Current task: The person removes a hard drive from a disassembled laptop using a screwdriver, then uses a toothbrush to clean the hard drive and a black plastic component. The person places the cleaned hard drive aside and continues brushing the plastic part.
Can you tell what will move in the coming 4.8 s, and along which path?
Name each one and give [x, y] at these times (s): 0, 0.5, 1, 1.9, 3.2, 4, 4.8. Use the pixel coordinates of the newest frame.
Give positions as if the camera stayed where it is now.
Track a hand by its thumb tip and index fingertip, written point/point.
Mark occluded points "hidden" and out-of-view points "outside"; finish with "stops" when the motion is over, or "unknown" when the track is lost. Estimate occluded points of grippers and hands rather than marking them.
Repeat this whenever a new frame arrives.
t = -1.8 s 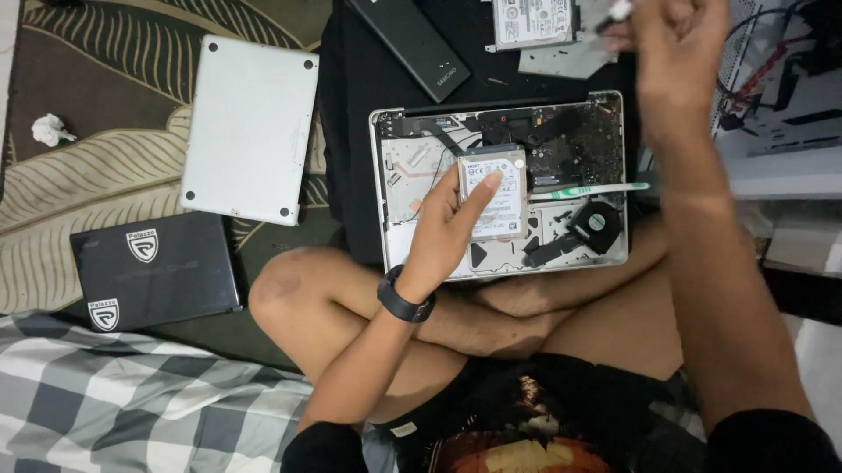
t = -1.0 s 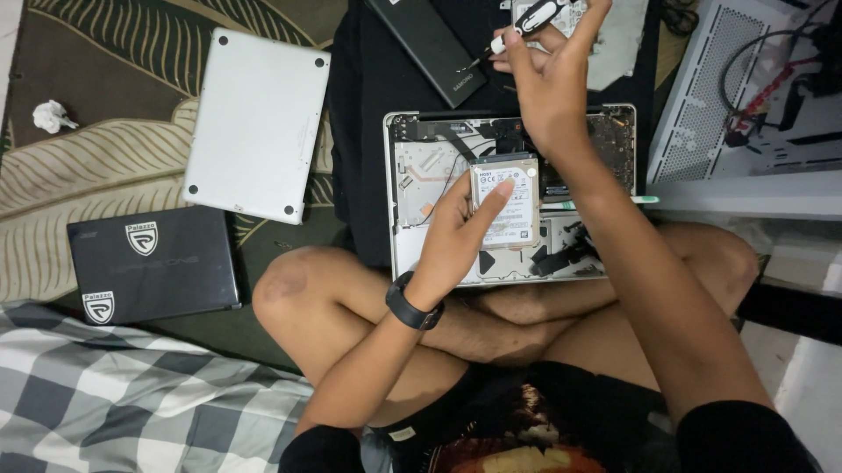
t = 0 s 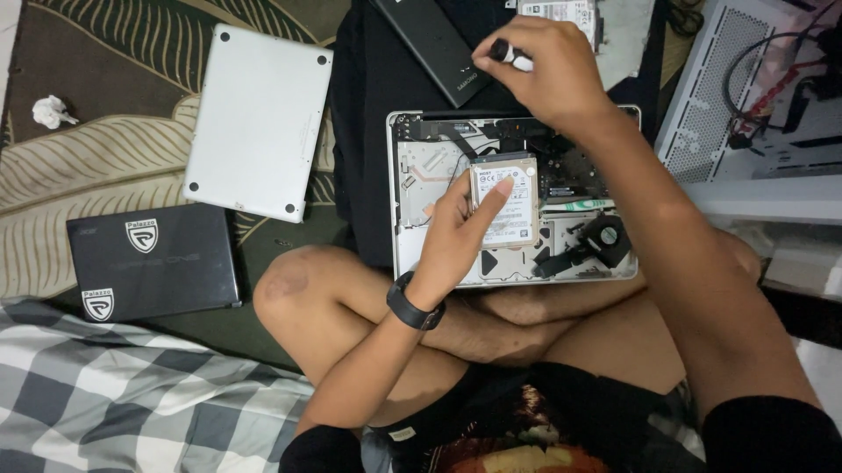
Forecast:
silver hard drive with white label: [505, 200] [505, 201] [506, 201] [525, 205] stops
black and white screwdriver: [510, 56] [498, 64] [503, 67] [625, 170] [616, 185] stops
left hand: [505, 184]/[515, 165] [505, 185]/[515, 169] [506, 185]/[515, 162] [526, 195]/[512, 212] [538, 190]/[514, 212] [534, 193]/[504, 218] [538, 200]/[510, 214]
right hand: [477, 59]/[478, 56] [470, 72]/[470, 66] [489, 75]/[483, 64] [580, 170]/[578, 170] [568, 157]/[569, 159] [569, 165]/[570, 165] [572, 172]/[572, 170]

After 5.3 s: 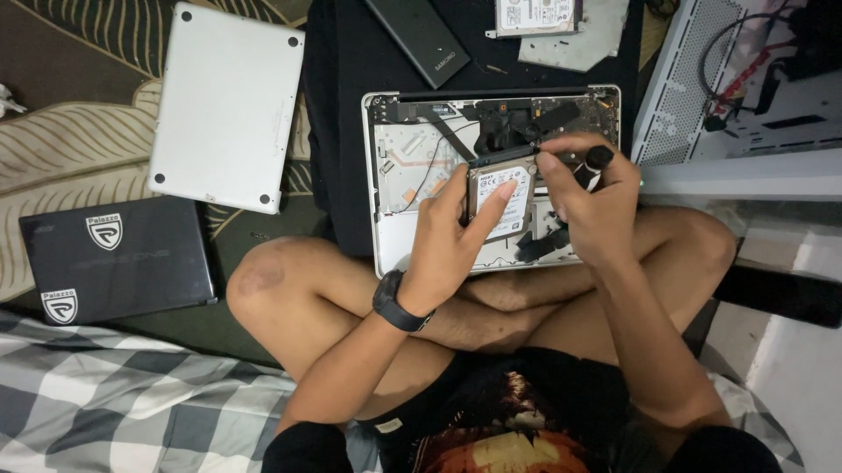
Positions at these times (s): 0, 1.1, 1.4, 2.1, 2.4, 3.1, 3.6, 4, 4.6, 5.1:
black and white screwdriver: [589, 171] [588, 169] [586, 170] [584, 171] [584, 169] [654, 115] [615, 123] [614, 120] [574, 146] [579, 148]
left hand: [509, 188]/[481, 205] [509, 186]/[483, 194] [506, 188]/[481, 184] [499, 181]/[490, 194] [493, 170]/[494, 161] [496, 171]/[499, 153] [495, 172]/[497, 152] [495, 172]/[497, 152] [496, 176]/[498, 157] [499, 174]/[498, 149]
right hand: [544, 152]/[544, 146] [545, 160]/[541, 151] [545, 158]/[542, 149] [543, 158]/[540, 149] [580, 164]/[575, 119] [605, 130]/[739, 76] [566, 129]/[675, 106] [564, 127]/[675, 98] [536, 152]/[614, 135] [544, 150]/[629, 142]

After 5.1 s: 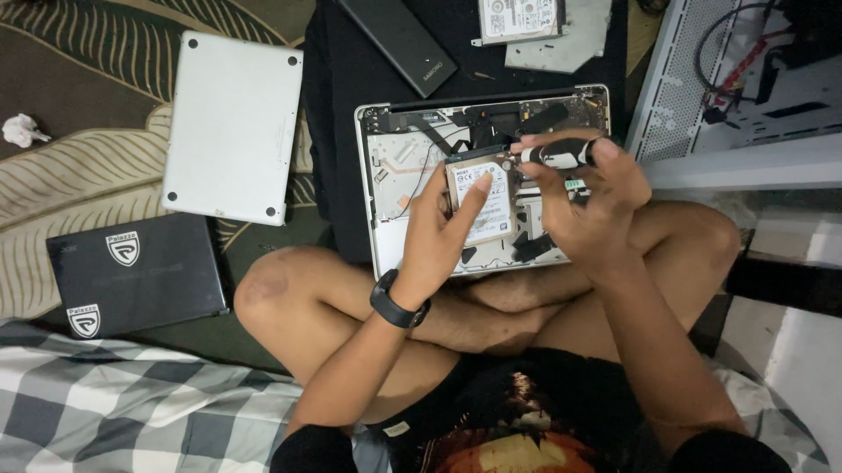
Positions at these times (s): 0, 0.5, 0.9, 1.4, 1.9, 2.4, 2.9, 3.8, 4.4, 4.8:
silver hard drive with white label: [480, 196] [441, 175] [417, 173] [425, 183] [427, 186] [431, 188] [430, 191] [464, 201] [469, 205] [474, 210]
black and white screwdriver: [558, 154] [665, 124] [625, 127] [527, 168] [513, 161] [509, 159] [508, 160] [553, 180] [563, 174] [566, 171]
left hand: [485, 181]/[485, 157] [443, 163]/[448, 144] [418, 153]/[428, 138] [428, 160]/[431, 149] [428, 166]/[428, 144] [432, 166]/[433, 150] [427, 166]/[433, 155] [472, 189]/[448, 178] [471, 196]/[455, 185] [471, 198]/[471, 189]
right hand: [528, 156]/[599, 146] [629, 128]/[761, 107] [594, 130]/[671, 96] [523, 167]/[508, 145] [519, 162]/[510, 144] [515, 159]/[514, 143] [519, 153]/[519, 150] [505, 166]/[503, 159] [508, 168]/[510, 163] [522, 176]/[521, 172]

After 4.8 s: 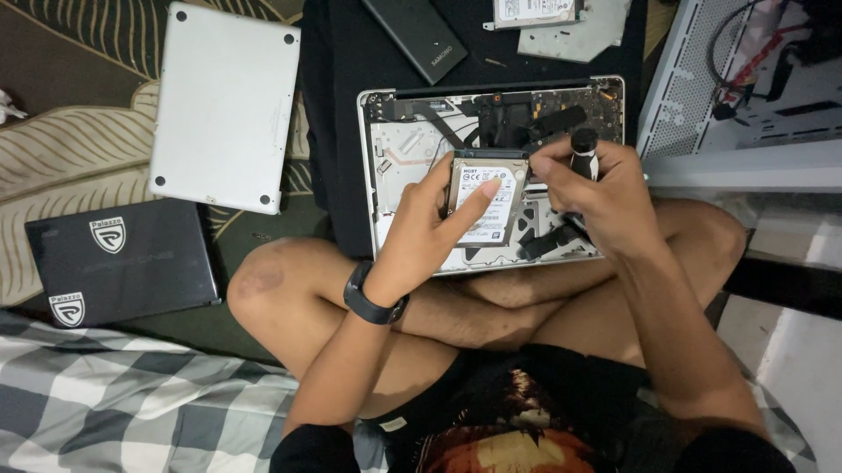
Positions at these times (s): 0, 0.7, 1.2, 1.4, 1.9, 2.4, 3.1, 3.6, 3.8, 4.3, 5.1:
silver hard drive with white label: [487, 198] [402, 164] [390, 156] [400, 166] [408, 167] [457, 184] [469, 193] [478, 194] [477, 193] [477, 203] [499, 234]
black and white screwdriver: [583, 160] [591, 163] [500, 215] [474, 216] [474, 212] [565, 170] [574, 183] [575, 172] [572, 173] [567, 179] [562, 242]
left hand: [485, 186]/[484, 177] [405, 145]/[416, 126] [387, 137]/[398, 122] [398, 147]/[410, 133] [411, 143]/[417, 129] [462, 177]/[440, 159] [476, 201]/[453, 189] [484, 204]/[462, 187] [481, 201]/[461, 185] [481, 197]/[464, 186] [505, 212]/[515, 198]
right hand: [536, 164]/[536, 160] [556, 166]/[548, 153] [495, 215]/[473, 187] [473, 210]/[454, 187] [465, 214]/[458, 195] [517, 152]/[517, 147] [513, 156]/[527, 158] [529, 159]/[525, 162] [528, 157]/[521, 167] [527, 162]/[521, 169] [549, 199]/[532, 185]

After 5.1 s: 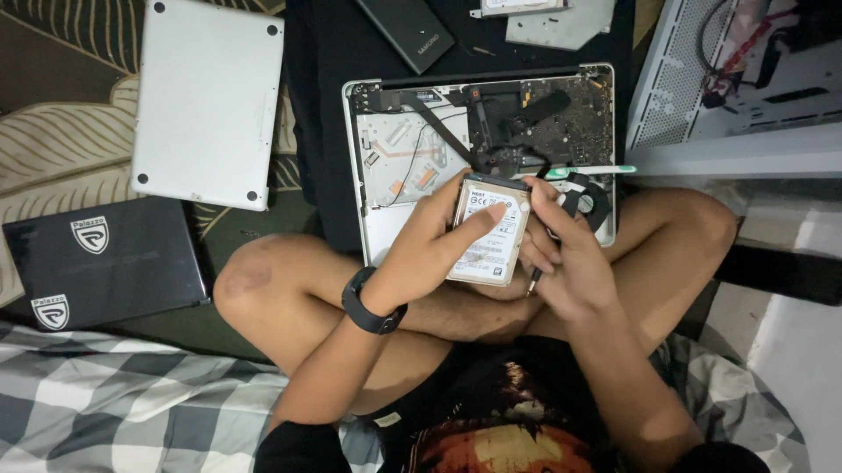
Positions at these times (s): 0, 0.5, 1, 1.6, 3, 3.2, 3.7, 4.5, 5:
silver hard drive with white label: [488, 230] [493, 234] [494, 234] [494, 233] [473, 219] [476, 220] [475, 221] [472, 219] [469, 218]
black and white screwdriver: [553, 236] [551, 242] [558, 236] [556, 237] [658, 111] [633, 111] [613, 106] [603, 127] [598, 151]
left hand: [494, 208]/[504, 194] [500, 211]/[515, 188] [508, 213]/[502, 172] [502, 212]/[509, 179] [483, 196]/[499, 177] [482, 195]/[491, 186] stops
right hand: [538, 193]/[521, 179] [549, 200]/[530, 183] [548, 199]/[536, 184] [549, 198]/[533, 183] [604, 120]/[732, 71] [586, 116]/[710, 63] [559, 130]/[672, 56] [555, 146]/[657, 94] [549, 162]/[670, 136]

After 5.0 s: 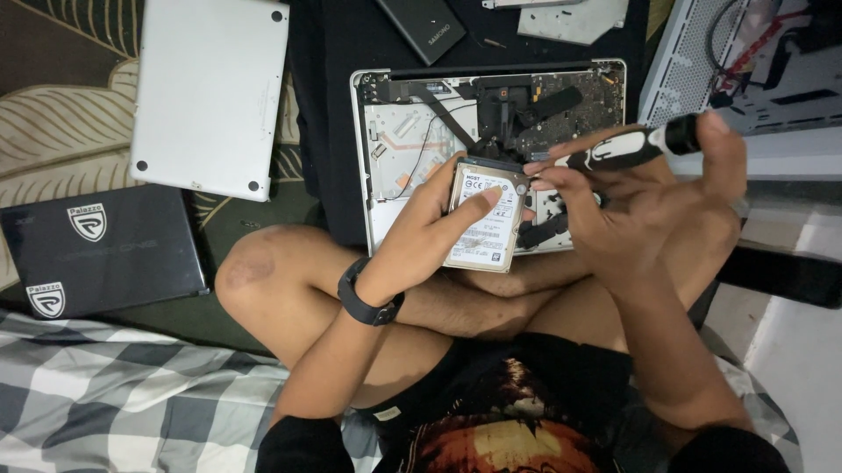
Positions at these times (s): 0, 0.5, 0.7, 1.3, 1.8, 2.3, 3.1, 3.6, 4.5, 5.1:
silver hard drive with white label: [483, 215] [486, 212] [475, 206] [409, 205] [425, 204] [426, 203] [465, 196] [474, 196] [495, 198] [495, 209]
black and white screwdriver: [618, 151] [629, 151] [696, 120] [640, 156] [524, 157] [513, 150] [574, 189] [571, 202] [580, 217] [588, 192]
left hand: [494, 188]/[501, 182] [497, 185]/[506, 175] [481, 189]/[487, 177] [419, 184]/[436, 167] [433, 182]/[445, 164] [433, 181]/[447, 157] [472, 183]/[459, 181] [488, 200]/[458, 198] [497, 214]/[468, 210] [501, 214]/[474, 207]
right hand: [565, 161]/[697, 138] [579, 146]/[702, 132] [665, 113]/[814, 106] [605, 157]/[653, 114] [524, 163]/[507, 132] [508, 155]/[500, 130] [522, 163]/[525, 166] [523, 163]/[526, 163] [533, 172]/[542, 173] [544, 182]/[540, 178]

